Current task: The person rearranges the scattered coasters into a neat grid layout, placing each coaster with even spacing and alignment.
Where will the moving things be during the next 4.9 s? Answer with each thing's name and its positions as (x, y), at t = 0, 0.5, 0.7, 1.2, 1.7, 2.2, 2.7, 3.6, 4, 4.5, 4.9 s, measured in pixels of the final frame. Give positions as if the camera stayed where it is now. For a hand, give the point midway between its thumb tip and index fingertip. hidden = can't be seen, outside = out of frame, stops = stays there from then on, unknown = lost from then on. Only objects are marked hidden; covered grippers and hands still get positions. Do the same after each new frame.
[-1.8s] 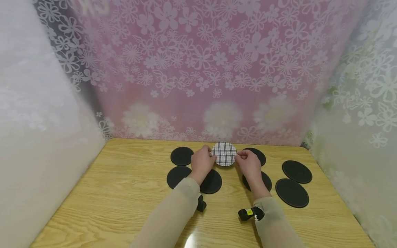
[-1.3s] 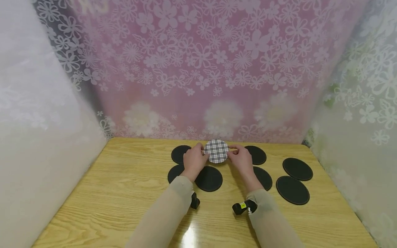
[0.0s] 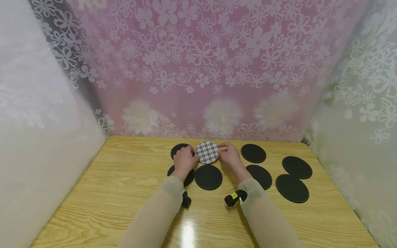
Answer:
left hand: (201, 155) (201, 155) (201, 155) (201, 155) (201, 155) (200, 154) (204, 151) (219, 156) (227, 159) (236, 163) (243, 167)
right hand: (222, 149) (222, 152) (221, 153) (221, 154) (221, 155) (223, 153) (230, 153) (251, 161) (260, 164) (267, 168) (269, 171)

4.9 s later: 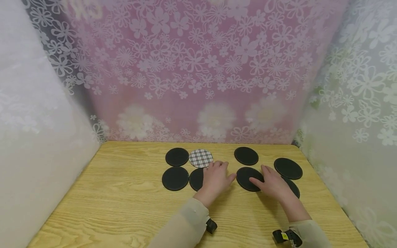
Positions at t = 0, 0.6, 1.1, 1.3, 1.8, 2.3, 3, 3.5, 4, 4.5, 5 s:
black round coaster: (251, 179) (251, 179) (251, 179) (251, 179) (250, 179) (250, 179) (247, 176) (243, 174) (234, 172) (231, 174) (231, 176)
left hand: (236, 168) (242, 174) (243, 177) (243, 178) (243, 179) (242, 179) (241, 176) (236, 172) (228, 172) (225, 174) (224, 177)
right hand: (260, 171) (262, 174) (262, 176) (262, 177) (262, 177) (262, 177) (262, 170) (258, 167) (248, 166) (245, 168) (244, 170)

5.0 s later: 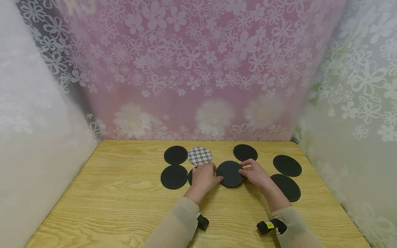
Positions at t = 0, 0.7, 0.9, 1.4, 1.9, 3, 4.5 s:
left hand: (224, 175) (223, 175) (223, 175) (223, 176) (223, 176) (224, 164) (233, 152)
right hand: (243, 167) (243, 171) (242, 171) (242, 173) (243, 173) (247, 165) (262, 151)

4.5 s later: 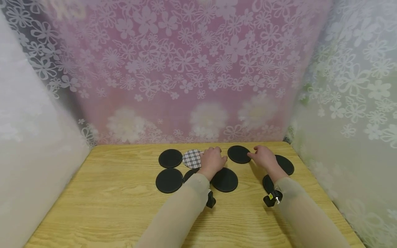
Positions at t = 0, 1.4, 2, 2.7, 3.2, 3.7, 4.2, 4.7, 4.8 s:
black round coaster: (239, 154) (240, 155) (238, 156) (237, 155) (232, 153) (227, 153) (223, 155) (219, 156) (219, 156)
left hand: (228, 153) (232, 159) (233, 159) (233, 157) (226, 153) (221, 154) (216, 155) (213, 158) (213, 159)
right hand: (255, 151) (256, 157) (254, 158) (252, 152) (246, 150) (242, 150) (237, 151) (233, 152) (233, 152)

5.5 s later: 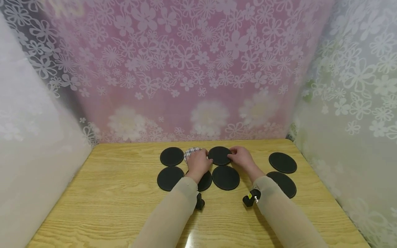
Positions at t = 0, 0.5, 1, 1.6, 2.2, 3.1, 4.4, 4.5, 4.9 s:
left hand: (214, 157) (215, 157) (215, 157) (217, 154) (228, 155) (244, 161) (267, 175) (268, 176) (273, 182)
right hand: (233, 152) (232, 153) (232, 154) (237, 153) (249, 158) (273, 166) (296, 176) (296, 177) (297, 179)

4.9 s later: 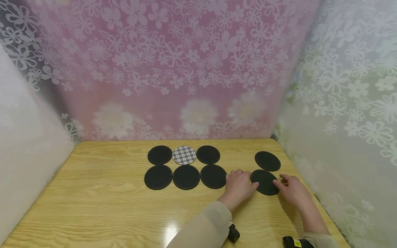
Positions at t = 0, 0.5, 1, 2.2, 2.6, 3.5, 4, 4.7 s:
black round coaster: (265, 182) (265, 182) (265, 183) (265, 183) (260, 179) (243, 169) (239, 167) (240, 170)
left hand: (259, 179) (259, 180) (258, 180) (257, 182) (252, 178) (235, 168) (231, 167) (232, 172)
right hand: (281, 176) (280, 180) (280, 181) (281, 181) (276, 178) (258, 165) (255, 163) (255, 166)

